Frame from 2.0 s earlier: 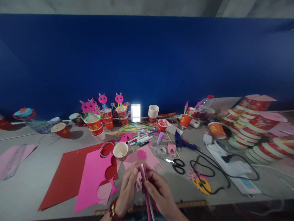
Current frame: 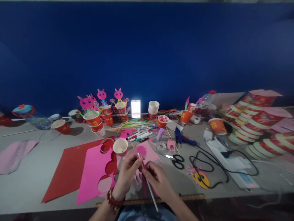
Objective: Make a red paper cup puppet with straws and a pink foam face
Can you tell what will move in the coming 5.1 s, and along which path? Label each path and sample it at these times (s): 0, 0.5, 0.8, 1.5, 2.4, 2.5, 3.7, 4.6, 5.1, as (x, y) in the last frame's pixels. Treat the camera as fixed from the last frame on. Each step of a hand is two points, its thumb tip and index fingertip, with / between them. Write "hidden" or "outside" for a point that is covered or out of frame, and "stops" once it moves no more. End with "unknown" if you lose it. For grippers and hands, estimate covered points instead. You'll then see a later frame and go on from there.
bundle of pink and white straws: (147, 180) (145, 182) (145, 181) (148, 178) (156, 180) (156, 180) (150, 161) (146, 154) (148, 151)
red paper cup with white inside: (120, 147) (120, 147) (120, 147) (120, 147) (120, 147) (120, 147) (137, 150) (137, 152) (139, 155)
left hand: (142, 158)/(143, 159) (143, 158)/(144, 161) (142, 156)/(144, 157) (145, 164)/(147, 163) (146, 183)/(150, 181) (147, 185)/(150, 180) (135, 157)/(135, 142) (136, 160)/(135, 143) (137, 164)/(137, 146)
right hand: (143, 169)/(148, 176) (143, 168)/(149, 177) (144, 166)/(149, 175) (145, 167)/(151, 173) (149, 161)/(151, 166) (150, 161)/(151, 166) (150, 165)/(145, 161) (146, 155)/(141, 154) (148, 151)/(144, 151)

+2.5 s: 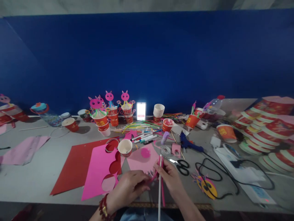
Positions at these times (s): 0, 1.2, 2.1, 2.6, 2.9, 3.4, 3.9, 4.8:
bundle of pink and white straws: (160, 182) (155, 162) (151, 155) (152, 152) (152, 151) (150, 155) (152, 152) (151, 155)
red paper cup with white inside: (125, 148) (141, 151) (141, 152) (143, 156) (144, 157) (142, 156) stops
left hand: (150, 187)/(153, 182) (139, 158)/(140, 143) (139, 161)/(140, 144) (140, 165)/(141, 147) stops
right hand: (154, 163)/(155, 168) (155, 166)/(150, 162) (151, 156)/(146, 154) (152, 152)/(149, 152) (153, 149)/(150, 148) (148, 154)/(148, 155) (150, 151)/(146, 151) (144, 154)/(140, 156)

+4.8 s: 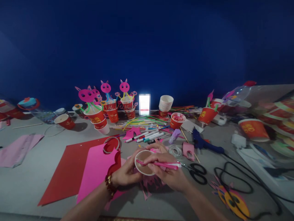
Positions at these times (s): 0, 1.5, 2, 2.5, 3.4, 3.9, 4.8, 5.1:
bundle of pink and white straws: (159, 164) (147, 161) (147, 158) (147, 158) (148, 163) (150, 164) (147, 162) (146, 160)
red paper cup with white inside: (146, 163) (143, 167) (145, 170) (145, 168) (145, 169) (144, 169) (141, 165) (140, 164)
left hand: (144, 176)/(148, 151) (133, 156)/(145, 151) (138, 160)/(148, 152) (137, 157)/(147, 151) stops
right hand: (149, 162)/(144, 165) (151, 165)/(147, 164) (151, 159)/(147, 160) (151, 162)/(149, 162) (147, 168)/(146, 169) (147, 169)/(143, 166) (147, 170)/(147, 167) (146, 167)/(146, 165)

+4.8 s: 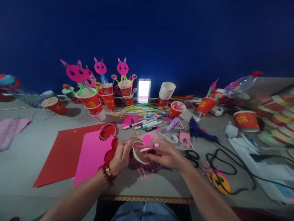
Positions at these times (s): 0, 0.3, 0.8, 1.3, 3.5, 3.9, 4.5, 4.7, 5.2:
bundle of pink and white straws: (146, 148) (144, 146) (139, 151) (145, 148) (150, 149) (147, 143) (147, 145) (146, 150) (147, 152)
red paper cup with white inside: (139, 151) (138, 150) (136, 152) (139, 153) (145, 155) (141, 155) (140, 155) (141, 155) (145, 155)
right hand: (146, 156)/(145, 153) (145, 153)/(145, 151) (145, 158)/(142, 152) (143, 153)/(142, 153) (142, 149)/(142, 144) (142, 153)/(143, 156) (146, 153)/(145, 156) (146, 151)/(143, 149) (144, 152)/(143, 151)

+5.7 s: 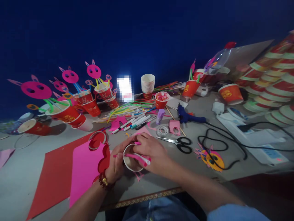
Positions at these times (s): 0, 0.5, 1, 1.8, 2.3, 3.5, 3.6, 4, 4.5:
bundle of pink and white straws: (137, 158) (137, 155) (137, 154) (134, 141) (127, 136) (122, 127) (123, 127) (136, 134) (135, 135)
red paper cup with white inside: (134, 158) (133, 158) (135, 159) (132, 158) (130, 157) (122, 150) (123, 151) (132, 157) (132, 158)
right hand: (132, 155)/(134, 154) (132, 156)/(133, 156) (131, 157)/(133, 157) (132, 153)/(136, 157) (130, 143)/(128, 148) (134, 142)/(133, 138) (134, 139)/(133, 138) (134, 136)/(134, 136) (132, 137)/(131, 134)

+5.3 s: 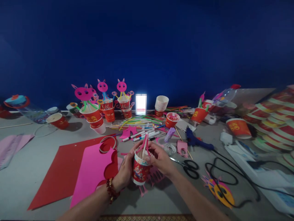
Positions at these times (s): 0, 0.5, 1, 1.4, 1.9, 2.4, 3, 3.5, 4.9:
bundle of pink and white straws: (144, 146) (150, 151) (150, 155) (150, 156) (148, 170) (147, 171) (145, 171) (145, 173) (145, 166)
red paper cup with white inside: (142, 167) (143, 170) (145, 172) (146, 176) (150, 194) (150, 201) (145, 200) (145, 201) (149, 197)
left hand: (134, 149)/(142, 142) (143, 163)/(146, 151) (138, 153)/(146, 148) (130, 170)/(146, 147) (144, 152)/(145, 157) (146, 150)/(144, 157) (144, 153)/(143, 159) (147, 154)/(144, 159) (145, 156)/(142, 155)
right hand: (145, 157)/(140, 148) (146, 148)/(145, 149) (155, 140)/(156, 146) (154, 142)/(154, 145) (146, 158)/(151, 156) (148, 156)/(148, 159) (146, 157)/(147, 161) (145, 160)/(147, 167) (146, 151)/(149, 160)

